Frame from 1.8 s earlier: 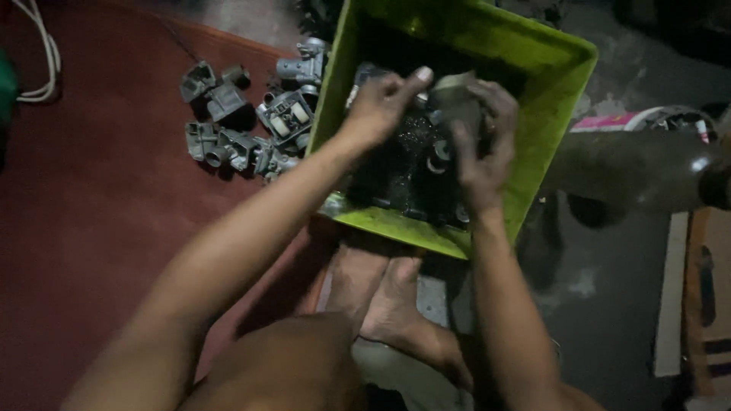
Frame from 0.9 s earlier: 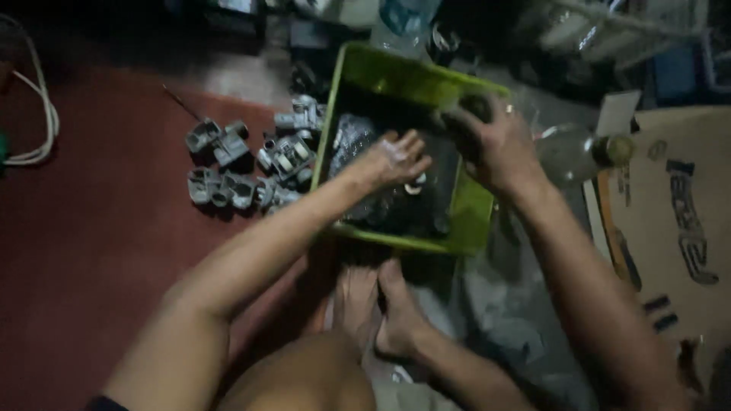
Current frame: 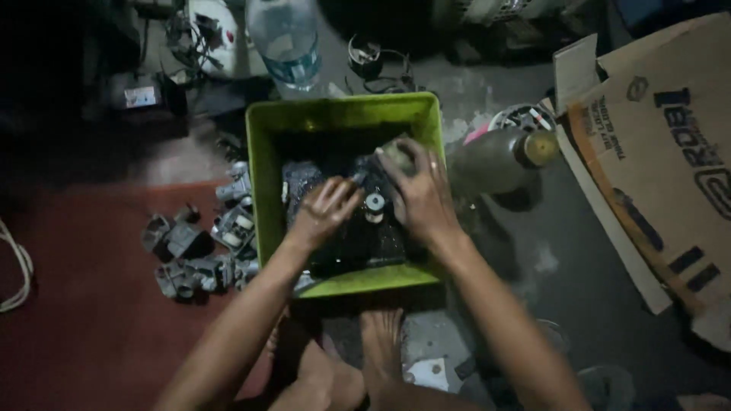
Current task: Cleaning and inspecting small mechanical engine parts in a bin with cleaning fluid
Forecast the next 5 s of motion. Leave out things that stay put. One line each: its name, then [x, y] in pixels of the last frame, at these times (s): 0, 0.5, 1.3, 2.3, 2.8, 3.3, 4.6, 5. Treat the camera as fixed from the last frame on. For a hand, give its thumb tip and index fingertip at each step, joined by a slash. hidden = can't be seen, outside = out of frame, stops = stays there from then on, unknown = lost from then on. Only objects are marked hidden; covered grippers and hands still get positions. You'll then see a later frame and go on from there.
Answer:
worn yellow-gray scouring sponge: [395, 160] [356, 182] [376, 171] [360, 174] [363, 191] [355, 197] [398, 183] [418, 170]
dark cylindrical carburetor slide: [358, 179] [352, 169] [341, 150] [352, 164] [353, 156] [358, 167] [229, 160] [203, 146]
left hand: [349, 192]/[360, 193] [357, 219]/[356, 198] [355, 196]/[353, 176] [330, 180]/[341, 177] [340, 184]/[338, 171] [340, 188]/[342, 186] [239, 165]/[209, 151] [329, 192]/[331, 187]
right hand: [383, 183]/[375, 160] [363, 195]/[351, 189] [370, 185]/[360, 166] [359, 186]/[355, 170] [347, 204]/[351, 171] [356, 212]/[343, 193] [382, 174]/[393, 173] [433, 149]/[428, 146]

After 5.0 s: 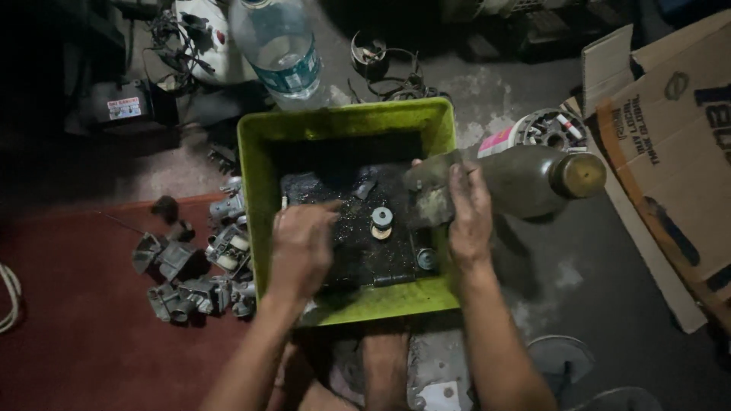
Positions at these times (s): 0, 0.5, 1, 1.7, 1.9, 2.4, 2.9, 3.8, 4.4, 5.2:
worn yellow-gray scouring sponge: [432, 192] [421, 196] [420, 183] [415, 189] [402, 194] [383, 169] [388, 180] stops
dark cylindrical carburetor slide: [166, 209] [144, 189] stops
round gray metal carburetor cap: [382, 216] [385, 213] [378, 200] [376, 192] [352, 189] [342, 201] [360, 204] [365, 200] [364, 200] [336, 180]
left hand: [332, 219]/[334, 213] [375, 223]/[385, 212] [373, 210]/[372, 193] [367, 199]/[370, 188] [346, 199]/[347, 191] [335, 205]/[343, 195] [345, 204]/[350, 202] [354, 206]/[356, 202] [353, 210]/[352, 193] [323, 186]/[328, 184]
right hand: [449, 171]/[443, 166] [433, 176]/[441, 169] [411, 179]/[427, 167] [401, 189]/[420, 171] [393, 200]/[412, 174] [358, 206]/[363, 170] [355, 218]/[368, 188] [367, 208]/[370, 188] [361, 214]/[373, 187] [336, 272]/[334, 262]

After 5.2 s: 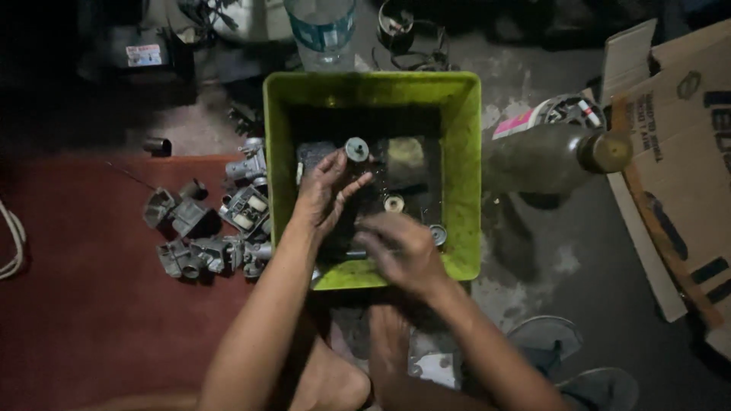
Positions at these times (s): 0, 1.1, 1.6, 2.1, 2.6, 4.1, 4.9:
round gray metal carburetor cap: [356, 150] [402, 155] [357, 172] [352, 182] hidden hidden hidden
dark gray rag: hidden hidden [377, 287] [353, 278] [382, 266] [367, 278] [390, 264]
left hand: [344, 154]/[348, 153] [410, 165]/[404, 144] [357, 165]/[359, 175] [374, 184]/[374, 180] [380, 172]/[377, 170] [378, 190]/[390, 213] [392, 191]/[397, 185]
right hand: [359, 235]/[358, 224] [362, 334]/[355, 330] [376, 282]/[365, 269] [361, 271]/[370, 241] [398, 258]/[398, 254] [378, 239]/[377, 220] [402, 221]/[398, 217]

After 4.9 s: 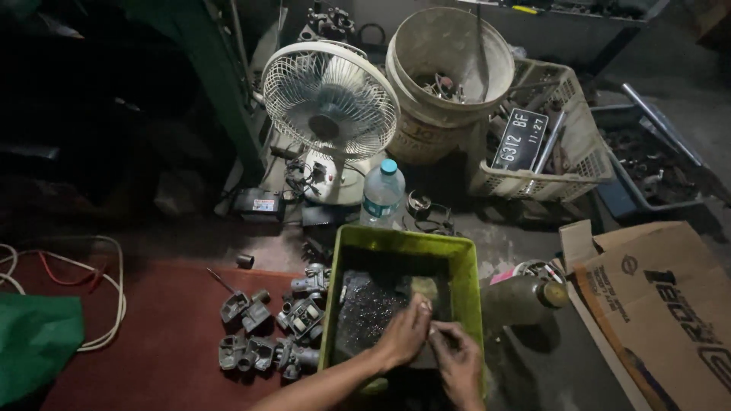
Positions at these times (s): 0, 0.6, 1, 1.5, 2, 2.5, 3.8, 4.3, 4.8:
round gray metal carburetor cap: hidden hidden hidden hidden hidden hidden [415, 310] [412, 330] [400, 327]
dark gray rag: [420, 365] [404, 371] [416, 373] [409, 362] [422, 374] [413, 366] [405, 407] [408, 400] [397, 403]
left hand: [425, 307]/[426, 305] [422, 326]/[404, 350] [429, 315]/[427, 319] [432, 311]/[421, 330] [427, 341]/[449, 318] [425, 326]/[424, 345] [411, 298]/[435, 301] [409, 319]/[419, 328] [410, 311]/[400, 333]
right hand: [431, 330]/[427, 328] [424, 361]/[410, 335] [433, 336]/[429, 328] [433, 348]/[429, 333] [435, 357]/[425, 352] [423, 339]/[430, 334] [420, 326]/[419, 313] [421, 335]/[414, 338] [415, 348]/[405, 332]

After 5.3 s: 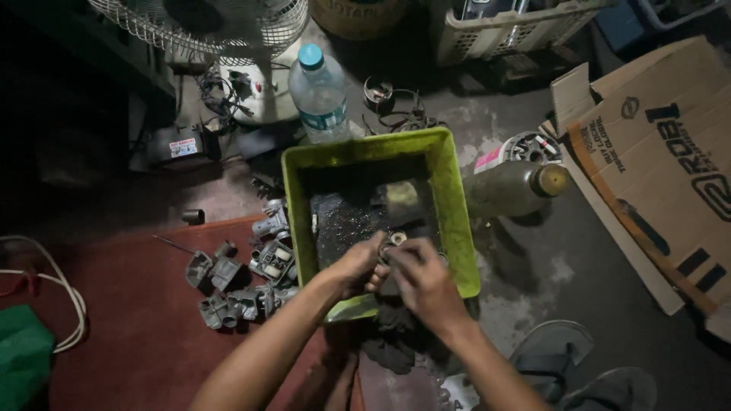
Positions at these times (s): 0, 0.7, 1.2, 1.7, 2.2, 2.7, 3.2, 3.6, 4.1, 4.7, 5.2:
round gray metal carburetor cap: [386, 251] [383, 250] [365, 224] [372, 213] [373, 210] [368, 210] [362, 215] [367, 214] [364, 224] [360, 214] [359, 213]
dark gray rag: [393, 325] [403, 323] [405, 347] stops
glass bottle with yellow cap: [511, 190] [511, 190] [511, 190] [476, 190] [497, 159] [510, 161] [506, 165] [501, 172] [483, 209] [527, 222] [507, 235]
left hand: [385, 230]/[391, 255] [374, 229]/[404, 237] [360, 208]/[368, 218] [365, 207]/[375, 208] [370, 206]/[371, 199] [374, 218]/[367, 196] [380, 218]/[369, 205] [360, 207]/[374, 204] [361, 204]/[377, 210] [355, 201]/[361, 199] [361, 212]/[358, 201]
right hand: [394, 262]/[391, 252] [405, 279]/[398, 287] [485, 223]/[547, 223] [465, 213]/[485, 183] [439, 210]/[407, 191] [449, 208]/[417, 189] [452, 206]/[419, 188] [449, 210]/[414, 190] [460, 234]/[447, 183] [484, 212]/[544, 224] [457, 270]/[495, 269]

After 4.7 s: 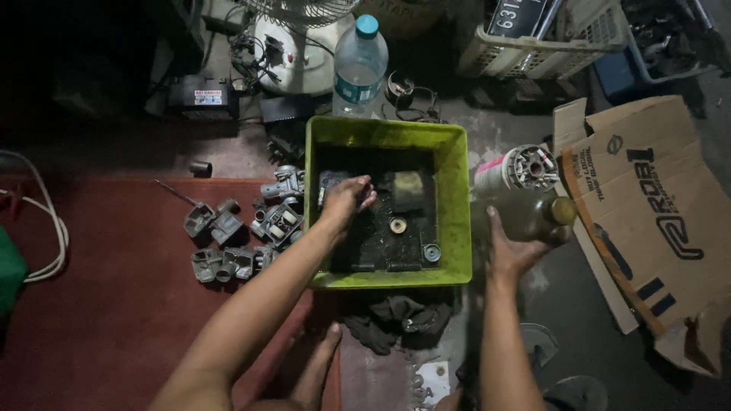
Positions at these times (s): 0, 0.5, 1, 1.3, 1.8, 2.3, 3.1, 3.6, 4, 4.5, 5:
round gray metal carburetor cap: [367, 192] [366, 191] [367, 202] [365, 210] [375, 199] [372, 214] [384, 221] [380, 223] [376, 224] [371, 226] [390, 225]
dark gray rag: [396, 322] [396, 322] [386, 322] [386, 301] [372, 284] [375, 282] [371, 298] [381, 296] [377, 299] [373, 288] [374, 308]
left hand: [365, 179]/[369, 179] [369, 189]/[366, 180] [366, 188]/[375, 189] [359, 191]/[386, 188] [383, 196]/[396, 185] [381, 203]/[380, 194] [382, 211]/[382, 231] [374, 228]/[385, 225] [376, 217]/[390, 221] [375, 210]/[379, 235] [387, 221]/[391, 230]
right hand: [487, 202]/[537, 221] [460, 246]/[495, 249] [394, 319]/[407, 320] [425, 249]/[423, 266] [376, 223]/[378, 202] [399, 228]/[411, 210] [377, 240]/[384, 230] [387, 245]/[401, 226] [382, 239]/[400, 238] [403, 240]/[405, 232] [390, 238]/[406, 224]

